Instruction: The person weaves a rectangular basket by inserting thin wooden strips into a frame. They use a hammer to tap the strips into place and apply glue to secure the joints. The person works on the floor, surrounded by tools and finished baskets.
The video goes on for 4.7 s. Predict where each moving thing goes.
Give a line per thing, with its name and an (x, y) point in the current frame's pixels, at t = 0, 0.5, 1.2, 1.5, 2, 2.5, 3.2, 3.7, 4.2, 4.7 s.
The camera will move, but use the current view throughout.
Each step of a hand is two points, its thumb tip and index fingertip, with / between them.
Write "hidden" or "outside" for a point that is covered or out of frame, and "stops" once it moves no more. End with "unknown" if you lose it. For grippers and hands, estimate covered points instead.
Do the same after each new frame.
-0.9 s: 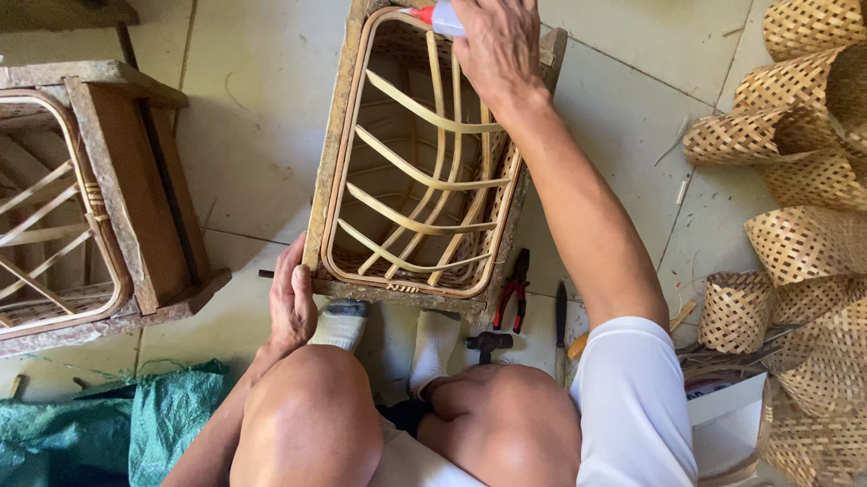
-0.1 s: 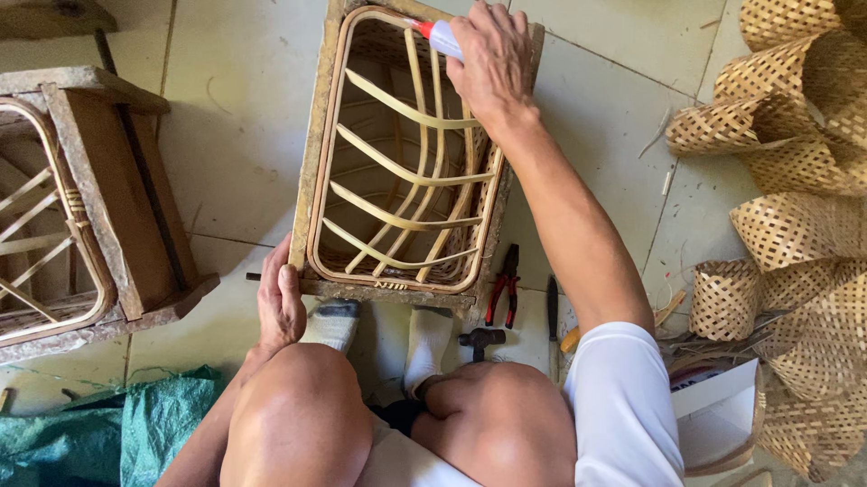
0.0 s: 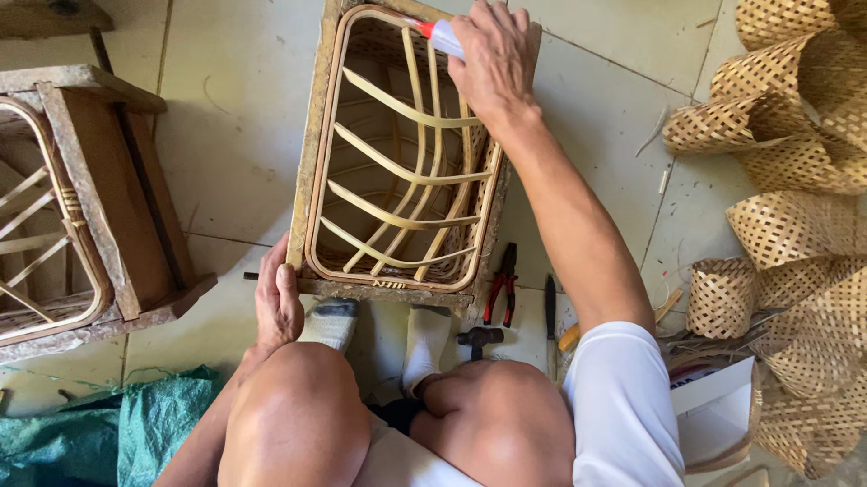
small white glue bottle with red nozzle: (444, 38) (475, 55) (506, 63) (511, 68) (529, 137) (504, 168) (509, 158) (514, 140) (510, 167) (507, 183)
right hand: (461, 53)/(464, 33) (487, 68)/(488, 47) (515, 80)/(520, 57) (524, 84)/(527, 62) (531, 138)/(521, 136) (499, 170)/(497, 170) (514, 158)/(499, 163) (523, 136)/(503, 150) (522, 164)/(501, 173) (516, 179)/(498, 189)

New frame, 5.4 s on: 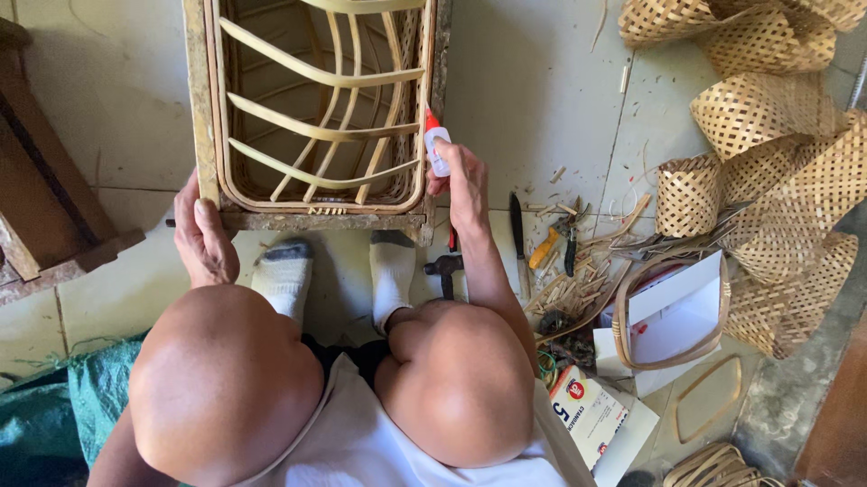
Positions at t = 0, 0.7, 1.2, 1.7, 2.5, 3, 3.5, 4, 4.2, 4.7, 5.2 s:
small white glue bottle with red nozzle: (438, 147) (433, 192) (440, 232) (445, 218) (428, 221) (422, 223) (403, 221) (379, 224) (359, 224) (332, 226) (327, 228)
left hand: (201, 203)/(201, 170) (206, 207)/(201, 173) (246, 209)/(207, 166) (255, 206)/(209, 167) (256, 204)/(209, 166) (251, 205)/(208, 168) (251, 206)/(206, 166) (246, 208)/(208, 167) (243, 208)/(208, 167) (205, 200)/(204, 173) (196, 203)/(201, 172)
right hand: (445, 143)/(431, 158) (442, 191)/(428, 204) (434, 244)/(438, 233) (447, 229)/(453, 202) (433, 231)/(432, 207) (426, 232)/(425, 211) (408, 231)/(404, 210) (384, 235)/(380, 213) (368, 233)/(363, 213) (339, 236)/(336, 216) (337, 236)/(337, 220)

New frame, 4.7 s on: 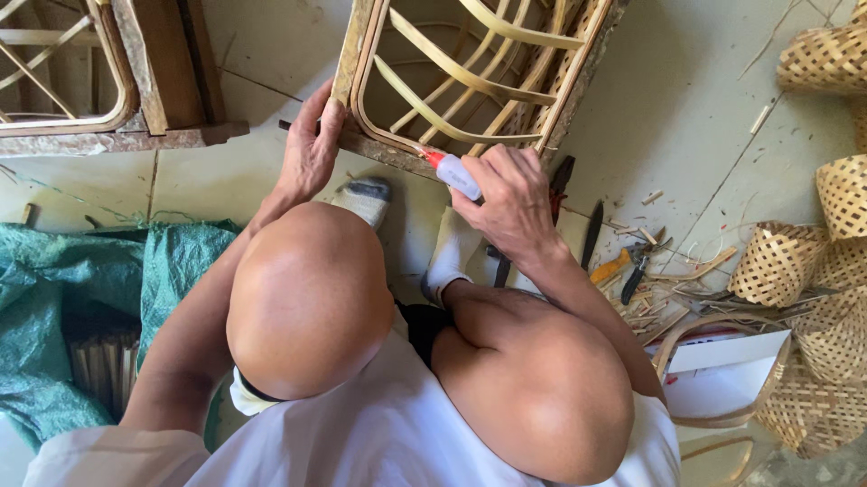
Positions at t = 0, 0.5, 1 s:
small white glue bottle with red nozzle: (455, 173) (446, 175) (430, 56)
left hand: (339, 104)/(340, 79) (333, 103)/(341, 77) (315, 101)/(336, 82)
right hand: (457, 186)/(465, 164) (450, 186)/(459, 169) (445, 60)/(434, 32)

